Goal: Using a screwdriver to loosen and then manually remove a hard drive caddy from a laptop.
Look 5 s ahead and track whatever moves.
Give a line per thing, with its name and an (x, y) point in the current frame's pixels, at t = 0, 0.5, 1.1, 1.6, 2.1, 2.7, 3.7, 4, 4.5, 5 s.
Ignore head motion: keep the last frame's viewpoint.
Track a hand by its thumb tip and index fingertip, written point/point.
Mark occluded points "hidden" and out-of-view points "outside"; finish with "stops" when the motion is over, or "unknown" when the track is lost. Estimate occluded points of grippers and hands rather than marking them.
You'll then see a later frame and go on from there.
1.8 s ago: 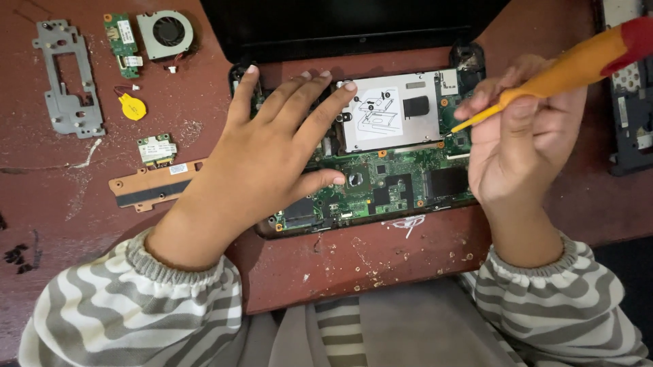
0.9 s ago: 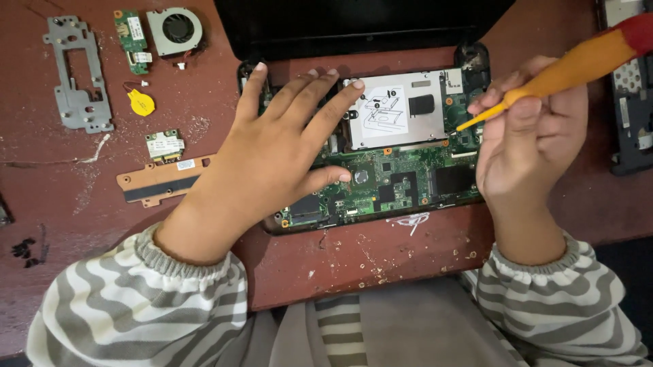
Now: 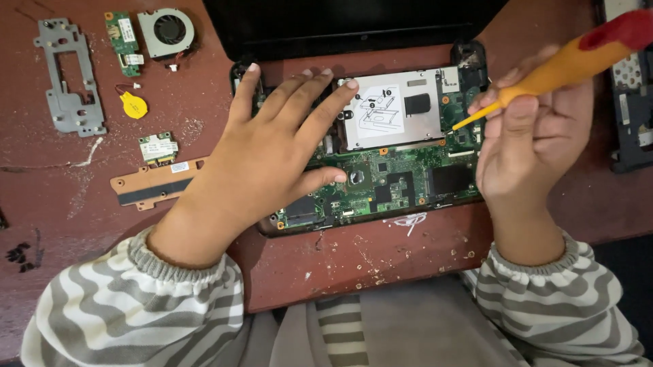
yellow screwdriver with red cap: (553, 77) (555, 96) (571, 111) (555, 124) (526, 117) (530, 126) (432, 30) (413, 43) (411, 69) (396, 47)
tiny dark screw: (446, 134) (442, 136) (411, 157) hidden hidden hidden outside outside hidden hidden
left hand: (341, 179)/(347, 88) (341, 181)/(348, 91) (414, 186)/(395, 137) (361, 169)/(350, 171) outside outside (328, 179)/(305, 79) (327, 183)/(298, 96) (327, 183)/(301, 86) (323, 184)/(303, 85)
right hand: (518, 95)/(550, 51) (531, 108)/(556, 57) (538, 128)/(556, 101) (557, 130)/(554, 109) (570, 122)/(565, 126) (593, 131)/(580, 125) (382, 67)/(404, 29) (368, 69)/(399, 37) (354, 88)/(380, 69) (364, 84)/(354, 58)

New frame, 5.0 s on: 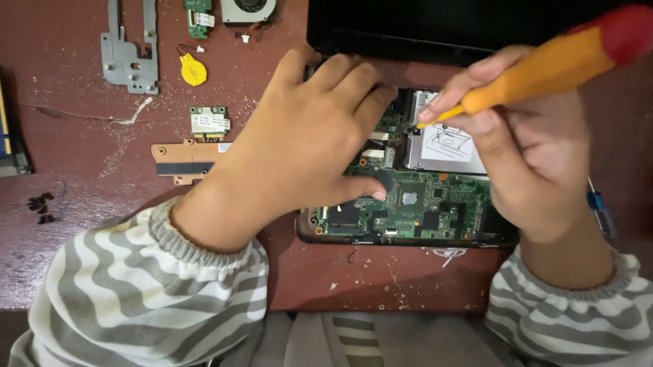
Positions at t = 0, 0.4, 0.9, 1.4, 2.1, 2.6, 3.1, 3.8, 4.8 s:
yellow screwdriver with red cap: (531, 79) (536, 92) (523, 80) (523, 101) (503, 99) (520, 101) (511, 96) (517, 95) (517, 110)
left hand: (373, 195)/(384, 88) (348, 182)/(389, 97) (341, 173)/(389, 102) (340, 175)/(390, 102) (338, 169)/(390, 101) (343, 177)/(396, 102) (339, 173)/(395, 102) (342, 177)/(398, 101) (335, 164)/(392, 99)
right hand: (475, 110)/(471, 78) (472, 102)/(479, 98) (477, 110)/(488, 58) (471, 121)/(511, 89) (478, 116)/(485, 85) (470, 111)/(474, 95) (489, 110)/(504, 82) (491, 111)/(501, 76) (489, 116)/(522, 96)

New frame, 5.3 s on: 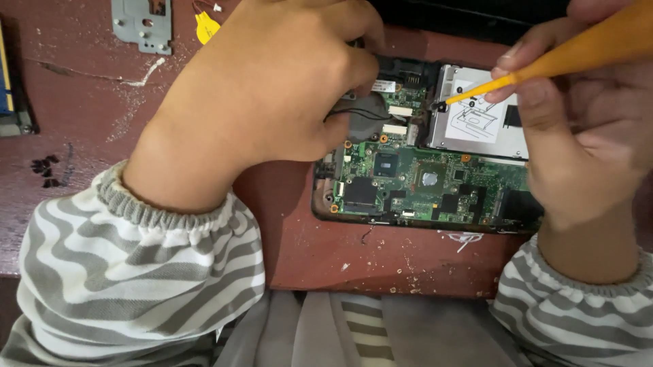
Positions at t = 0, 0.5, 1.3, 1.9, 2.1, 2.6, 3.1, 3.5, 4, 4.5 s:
yellow screwdriver with red cap: (556, 62) (562, 80) (584, 61) outside outside outside outside outside outside outside
left hand: (333, 110)/(347, 86) (344, 125)/(350, 87) (373, 145)/(378, 73) (438, 123)/(447, 105) (442, 118)/(452, 102) (465, 126)/(460, 95) (448, 118)/(445, 95) (432, 109)/(427, 92) (430, 115)/(423, 92) (436, 159)/(468, 76)
right hand: (531, 74)/(568, 20) (506, 87)/(535, 59) (587, 84)/(632, 18) unknown

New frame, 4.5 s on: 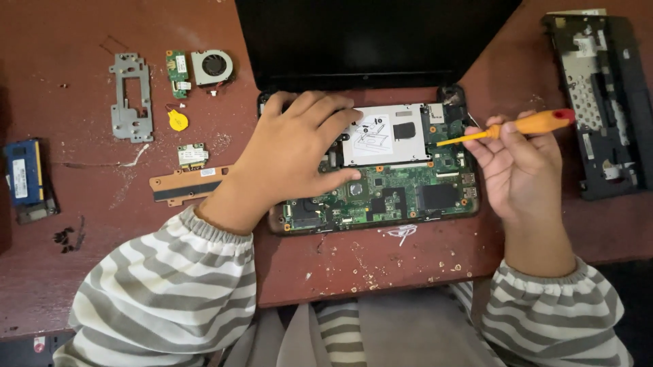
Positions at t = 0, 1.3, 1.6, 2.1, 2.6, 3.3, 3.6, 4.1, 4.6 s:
yellow screwdriver with red cap: (508, 128) (529, 123) (536, 124) (547, 73) (494, 157) (485, 157) (480, 157) (471, 144) (468, 113)
hard drive in metal caddy: (384, 136) (379, 81) (363, 72) (333, 123) (325, 125) (322, 116) (320, 115) (296, 100) (297, 99)
left hand: (356, 175)/(356, 113) (357, 142)/(327, 120) (335, 130)/(321, 97) (333, 140)/(333, 84) (336, 155)/(314, 67) (339, 154)/(293, 50) (339, 152)/(287, 48) (329, 139)/(253, 42) (333, 137)/(244, 46)
right hand: (504, 124)/(517, 117) (534, 118)/(534, 115) (543, 120)/(547, 113) (623, 77)/(566, 53) (542, 179)/(547, 113) (526, 175)/(532, 118) (522, 175)/(533, 115) (471, 156)/(462, 135) (482, 116)/(486, 103)

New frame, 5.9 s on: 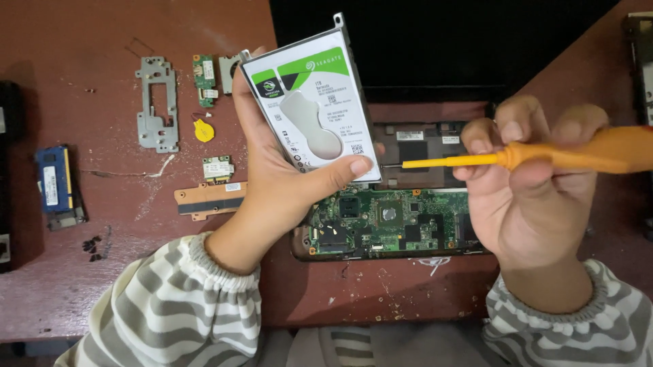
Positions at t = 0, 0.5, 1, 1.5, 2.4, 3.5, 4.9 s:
yellow screwdriver with red cap: (531, 156) (542, 137) (499, 123) (485, 120) (493, 118) (483, 126) (529, 130)
hard drive in metal caddy: (311, 106) (319, 108) (318, 107) (316, 106) (321, 105) (322, 105) (382, 155)
left hand: (358, 160)/(254, 62) (366, 159)/(259, 66) (364, 152)/(255, 68) (362, 148)/(248, 67) (364, 146)/(258, 66) (363, 146)/(255, 65) (397, 204)/(365, 95)
right hand: (533, 167)/(561, 136) (532, 136)/(558, 122) (502, 117)/(523, 102) (488, 120)/(516, 91) (490, 116)/(515, 102) (479, 120)/(508, 97) (487, 130)/(541, 112)

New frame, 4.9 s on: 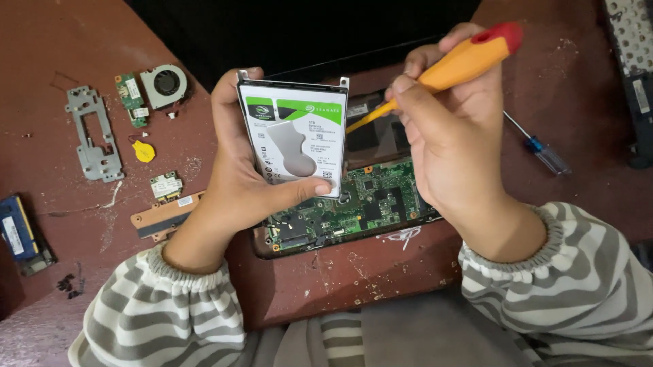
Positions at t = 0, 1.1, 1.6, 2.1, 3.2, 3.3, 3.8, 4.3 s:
yellow screwdriver with red cap: (441, 75) (446, 71) (443, 73) (433, 73) (421, 83) (424, 81) (434, 77) (483, 64)
hard drive in metal caddy: (294, 138) (298, 135) (306, 136) (309, 138) (297, 135) (295, 134) (296, 134) (306, 179)
left hand: (326, 184)/(256, 78) (326, 191)/(268, 68) (330, 193)/(279, 66) (328, 195)/(285, 69) (320, 190)/(265, 63) (318, 190)/(263, 62) (319, 188)/(265, 64) (262, 114)/(297, 152)
right hand: (400, 85)/(447, 53) (394, 79)/(444, 54) (392, 82)/(438, 53) (386, 87)/(425, 55) (367, 98)/(409, 65) (368, 96)/(411, 64) (375, 89)/(424, 60) (432, 62)/(480, 38)

